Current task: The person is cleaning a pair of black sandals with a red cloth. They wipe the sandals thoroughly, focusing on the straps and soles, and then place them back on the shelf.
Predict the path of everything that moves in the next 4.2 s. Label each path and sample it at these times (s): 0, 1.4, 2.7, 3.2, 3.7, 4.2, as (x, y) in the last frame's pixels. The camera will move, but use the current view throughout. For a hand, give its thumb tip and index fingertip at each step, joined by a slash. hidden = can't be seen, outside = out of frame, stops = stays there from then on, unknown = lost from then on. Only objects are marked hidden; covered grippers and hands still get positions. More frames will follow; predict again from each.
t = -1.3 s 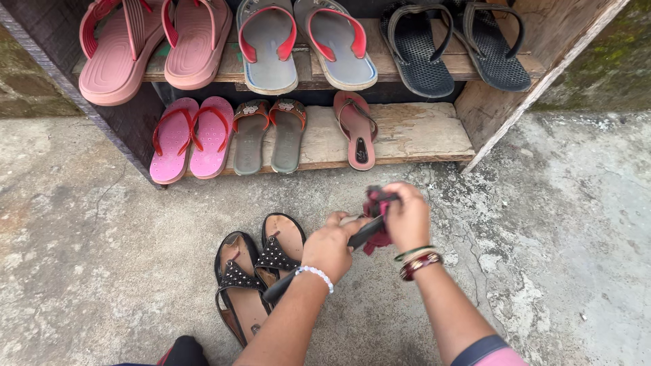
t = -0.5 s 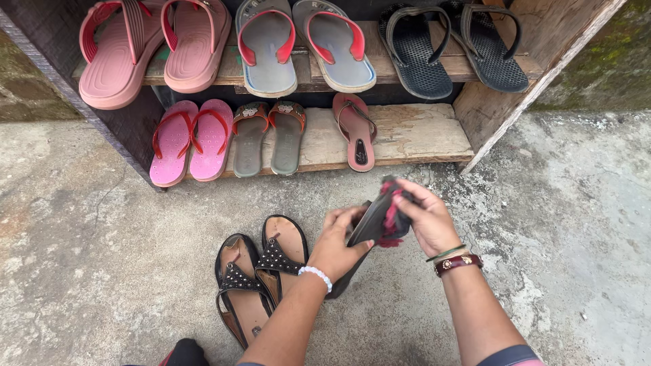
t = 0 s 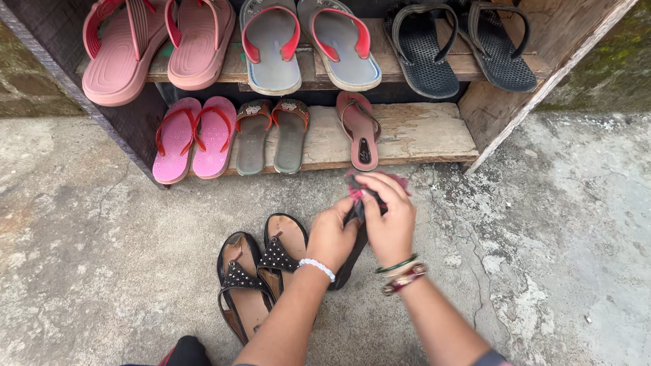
pink thong sandal with black sole: (355, 232) (329, 242) (329, 228) (332, 187) (329, 170) (330, 151)
dark red cloth: (374, 189) (359, 208) (366, 256) stops
left hand: (360, 219)/(361, 196) (318, 192)/(328, 189) (339, 211)/(320, 203) (325, 214)/(295, 195) (335, 211)/(316, 193) (342, 201)/(319, 175)
right hand: (375, 192)/(372, 178) (355, 206)/(363, 191) (333, 289)/(341, 244) (346, 219)/(346, 207) (343, 189)/(344, 181) (373, 163)/(370, 171)

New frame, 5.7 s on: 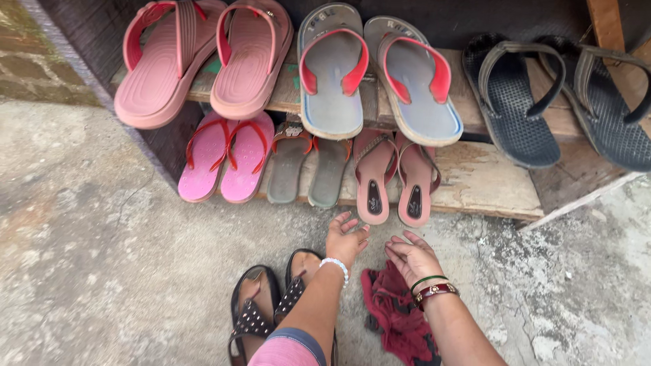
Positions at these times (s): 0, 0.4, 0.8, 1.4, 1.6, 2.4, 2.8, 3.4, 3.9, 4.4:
dark red cloth: (397, 315) (397, 315) (390, 318) (481, 335) (494, 327) (420, 319) (425, 324) stops
black studded sandal with tan insole: (300, 295) (300, 295) (307, 316) (363, 311) (374, 324) (354, 301) (355, 306) (355, 311) (354, 290) (354, 297)
left hand: (367, 229)/(349, 214) (323, 261)/(319, 247) (312, 311)/(288, 271) (354, 293)/(358, 272) (362, 300)/(362, 272) (356, 298)/(328, 295) (350, 282)/(346, 287) (300, 279)/(320, 288) (308, 283)/(327, 296) (329, 284)/(328, 292)
right hand: (395, 244)/(401, 231) (375, 277)/(377, 258) (408, 293)/(402, 286) (544, 285)/(544, 280) (547, 283)/(547, 276) (446, 265)/(448, 260) (357, 334)/(383, 303) (373, 332)/(386, 287) (373, 326)/(389, 285) (366, 323)/(372, 304)

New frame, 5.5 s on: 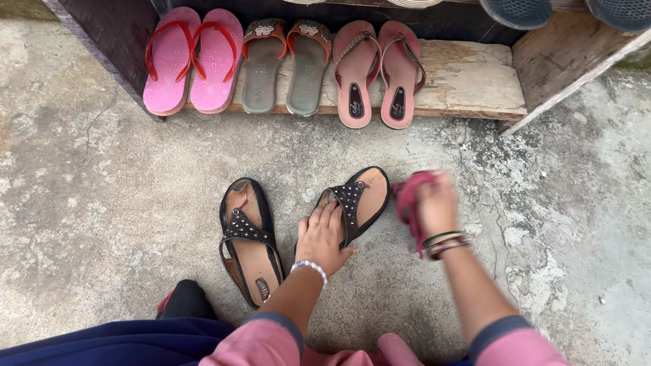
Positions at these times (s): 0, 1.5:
left hand: (355, 250)/(336, 207) (350, 252)/(343, 222)
right hand: (423, 184)/(426, 177) (381, 217)/(369, 213)

